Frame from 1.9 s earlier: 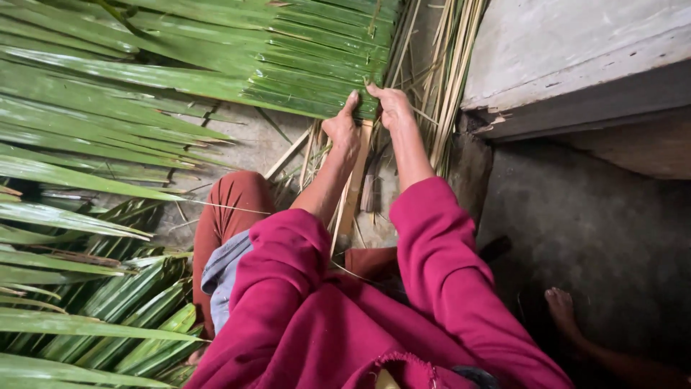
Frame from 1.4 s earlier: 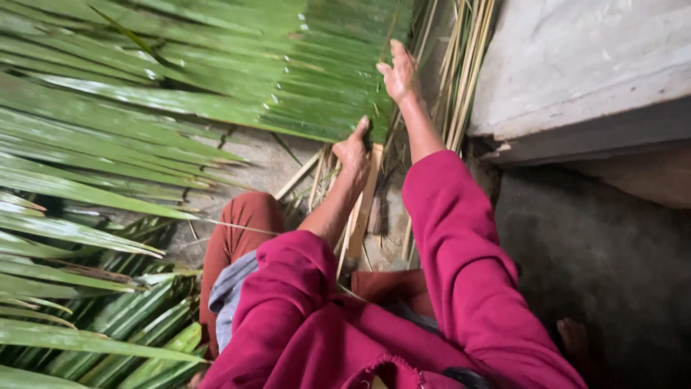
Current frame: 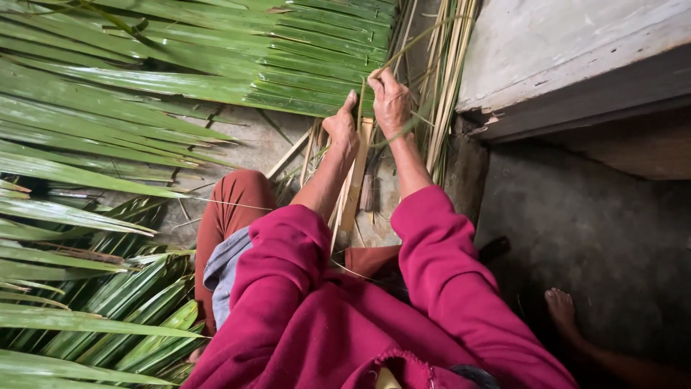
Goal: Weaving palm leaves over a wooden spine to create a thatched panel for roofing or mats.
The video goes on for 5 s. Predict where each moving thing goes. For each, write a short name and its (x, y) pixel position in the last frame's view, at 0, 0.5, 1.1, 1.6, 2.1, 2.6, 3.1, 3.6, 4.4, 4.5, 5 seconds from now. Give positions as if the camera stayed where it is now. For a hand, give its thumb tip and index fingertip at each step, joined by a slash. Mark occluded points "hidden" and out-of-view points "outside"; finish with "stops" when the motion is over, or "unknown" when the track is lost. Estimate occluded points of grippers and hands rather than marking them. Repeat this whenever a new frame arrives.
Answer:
woven palm leaf panel on wooden spine: (299, 58) (299, 57) (298, 52) (304, 47) (305, 44) (303, 46) (300, 46) (299, 43) (301, 49) (301, 46) (291, 58)
thin green stitching strip: (391, 63) (381, 67) (360, 89) (372, 62) (379, 38) (388, 30) (398, 43) (405, 68) (402, 82) (417, 91) (349, 105)
left hand: (351, 96)/(354, 107) (351, 96)/(352, 110) (357, 87)/(348, 106) (364, 77)/(355, 97) (364, 75)/(349, 94) (360, 79)/(348, 95) (360, 74)/(349, 92) (360, 77)/(349, 96) (364, 78)/(353, 96) (363, 81)/(352, 99) (358, 91)/(348, 104)
right hand: (373, 81)/(373, 78) (369, 84)/(371, 82) (388, 72)/(390, 61) (389, 89)/(387, 75) (395, 130)/(395, 100) (378, 104)/(376, 107) (362, 108)/(366, 106) (368, 104)/(371, 106) (373, 107)/(373, 109) (387, 99)/(378, 101) (355, 108)/(364, 99)

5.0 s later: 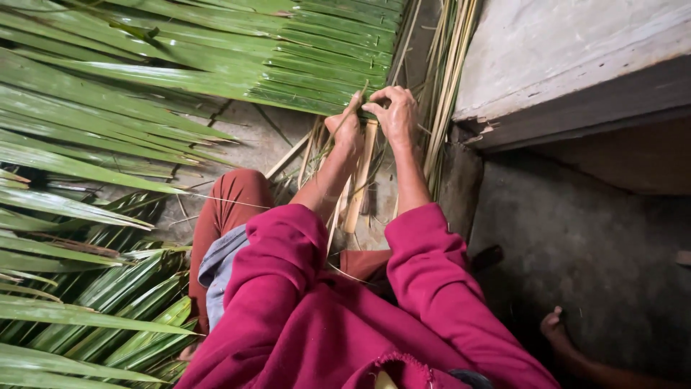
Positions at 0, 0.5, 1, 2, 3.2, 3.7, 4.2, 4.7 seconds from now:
woven palm leaf panel on wooden spine: (301, 56) (304, 58) (301, 62) (304, 67) (304, 64) (303, 62) (303, 73) (296, 76)
thin green stitching strip: (356, 106) (402, 136) (396, 119) (382, 66) (369, 73) (367, 82) (362, 111) (361, 115)
left hand: (366, 93)/(355, 105) (363, 102)/(351, 114) (360, 105)/(348, 118) (350, 112)/(343, 117) (349, 108)/(346, 120) (353, 109)/(343, 118) (339, 122)/(334, 130) (352, 134)/(347, 93)
right hand: (362, 109)/(372, 101) (369, 101)/(373, 102) (367, 108)/(370, 105) (416, 83)/(436, 64) (371, 67)/(361, 65) (368, 75)/(362, 64) (351, 125)/(352, 125) (361, 129)/(358, 122)

